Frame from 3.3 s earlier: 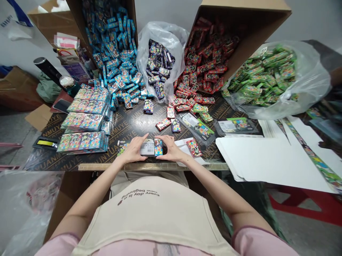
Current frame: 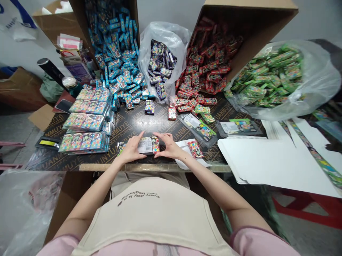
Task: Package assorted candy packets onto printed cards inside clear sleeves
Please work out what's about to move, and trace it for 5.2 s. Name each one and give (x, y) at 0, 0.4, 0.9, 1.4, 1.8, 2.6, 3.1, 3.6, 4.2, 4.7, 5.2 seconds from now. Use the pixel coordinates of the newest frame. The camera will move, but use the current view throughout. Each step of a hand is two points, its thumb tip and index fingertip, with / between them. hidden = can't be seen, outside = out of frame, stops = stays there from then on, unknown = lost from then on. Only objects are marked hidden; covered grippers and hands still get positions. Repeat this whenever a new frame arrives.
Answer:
clear sleeve with printed card: (138, 147) (139, 145) (140, 144) (135, 146) (134, 147) (141, 136) (151, 146) (153, 146) (153, 147) (156, 148) (155, 149)
green candy packet: (202, 109) (202, 109) (178, 117) (158, 141) (153, 143) (151, 132) hidden hidden hidden hidden hidden
left hand: (144, 156)/(144, 131) (146, 151)/(146, 131) (159, 140)/(155, 127) (158, 148)/(156, 147) (153, 143)/(154, 148) (146, 148)/(139, 125) (142, 128)/(145, 133) (149, 131)/(148, 128) (150, 131)/(149, 130) (153, 137)/(150, 134) (154, 138)/(154, 139)
right hand: (153, 156)/(152, 134) (175, 127)/(175, 117) (180, 119)/(178, 117) (165, 134)/(162, 135) (154, 154)/(153, 131) (155, 145)/(158, 124) (155, 128)/(159, 120) (158, 128)/(160, 125) (155, 130)/(158, 129) (162, 135)/(160, 135) (162, 140)/(158, 137)

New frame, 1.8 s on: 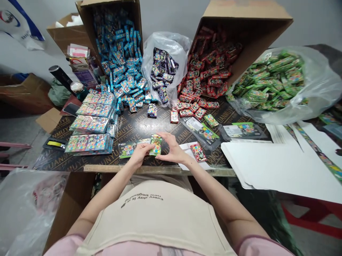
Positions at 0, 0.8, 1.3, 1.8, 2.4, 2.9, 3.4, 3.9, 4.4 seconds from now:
clear sleeve with printed card: (137, 149) (144, 138) (154, 147) (155, 147) (155, 148) (158, 149) (157, 150) stops
green candy packet: (156, 145) (153, 134) hidden hidden hidden hidden hidden hidden hidden
left hand: (156, 144)/(156, 150) (148, 149)/(142, 127) (145, 130)/(148, 135) (152, 132)/(151, 130) (153, 133)/(152, 132) (156, 138)/(153, 136) (157, 139)/(157, 140) (153, 138)/(157, 139) (151, 138)/(153, 139)
right hand: (157, 155)/(156, 133) (158, 147)/(161, 126) (158, 130)/(162, 122) (161, 130)/(162, 127) (158, 131)/(160, 131) (164, 136)/(163, 136) (165, 141)/(160, 139) (177, 147)/(174, 143) (176, 146)/(174, 147)

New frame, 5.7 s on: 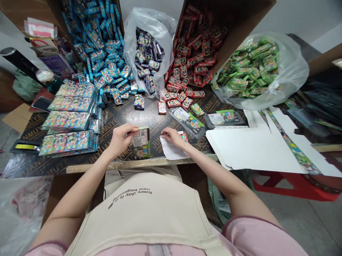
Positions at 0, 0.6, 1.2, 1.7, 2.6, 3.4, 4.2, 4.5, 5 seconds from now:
clear sleeve with printed card: (141, 143) (141, 143) (143, 144) (143, 144) (137, 135) (132, 145) stops
left hand: (136, 132)/(138, 133) (136, 131)/(138, 133) (136, 133)/(137, 134) (138, 133)/(135, 134) (124, 135)/(114, 125) (127, 135)/(129, 136) (127, 133)/(132, 129) (126, 133)/(128, 132) (123, 132)/(123, 133)
right hand: (163, 135)/(162, 136) (164, 138)/(161, 140) (139, 127)/(142, 127) (136, 132)/(138, 128) (140, 127)/(143, 118) (153, 131)/(150, 125) (174, 130)/(175, 132) (133, 127)/(138, 127) (119, 131)/(127, 129)

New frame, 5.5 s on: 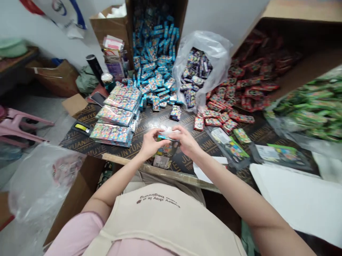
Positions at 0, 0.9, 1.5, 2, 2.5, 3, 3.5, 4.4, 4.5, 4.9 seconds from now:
clear sleeve with printed card: (165, 151) (104, 131) (112, 132) stops
white sticker backing sheet: (207, 169) (207, 169) (207, 169) (228, 140) outside hidden hidden hidden hidden hidden
stack of flat white cartons: (302, 203) (302, 203) (302, 203) (302, 203) (302, 203) outside outside outside outside outside
left hand: (170, 141)/(166, 138) (128, 145)/(127, 135) (164, 168)/(154, 171) (163, 166)/(160, 155) (164, 167)/(164, 155) (164, 167)/(163, 156) (164, 167)/(162, 156) (165, 167)/(163, 156) (165, 167)/(162, 157) (170, 157)/(168, 148)
right hand: (168, 136)/(173, 130) (230, 147)/(228, 144) (214, 160)/(212, 149) (247, 149)/(246, 148) outside/(321, 238) (323, 193)/(340, 193) (265, 162)/(278, 161) (277, 168)/(283, 173) (281, 169)/(282, 172) (252, 138)/(242, 133)

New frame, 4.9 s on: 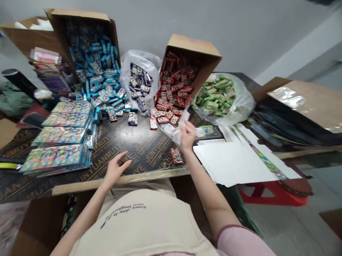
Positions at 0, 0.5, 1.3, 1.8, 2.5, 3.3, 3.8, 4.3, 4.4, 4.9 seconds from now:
white sheet of clear stickers: (180, 127) (132, 141) (137, 138) (131, 140) stops
clear sleeve with printed card: (176, 136) (176, 136) (176, 136) (176, 136) (176, 136) (176, 136) (176, 136) (174, 136) (176, 137) (148, 134)
left hand: (131, 162)/(129, 154) (123, 148)/(126, 149) (131, 152)/(129, 146) (131, 153)/(122, 140) (179, 142)/(178, 142) (207, 144)/(203, 138) (185, 151)/(179, 147) (159, 153)/(159, 149) (157, 153)/(157, 149) (154, 145)/(151, 146)
right hand: (183, 127)/(179, 125) (146, 143)/(146, 130) (145, 150)/(144, 143) (192, 156)/(202, 145) (204, 158)/(205, 150) (214, 149)/(201, 150) (194, 144)/(193, 148) (181, 141)/(185, 130) (187, 138)/(188, 130) (162, 141)/(172, 129)

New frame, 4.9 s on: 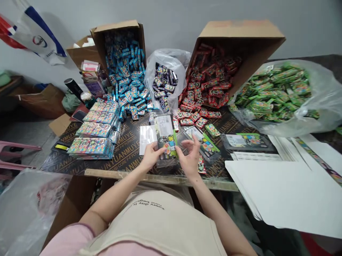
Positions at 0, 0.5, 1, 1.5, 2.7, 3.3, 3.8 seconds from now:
clear sleeve with printed card: (165, 136) (151, 142) (148, 163) (149, 164) (157, 136) (151, 138) (155, 147)
left hand: (170, 148)/(168, 149) (128, 131)/(139, 134) (148, 157)/(160, 159) (154, 160)/(161, 153) (153, 145)/(152, 141) (146, 141)/(146, 136) (150, 151)/(152, 146)
right hand: (180, 145)/(193, 133) (161, 146)/(171, 126) (156, 146)/(169, 124) (156, 142)/(154, 128) unknown

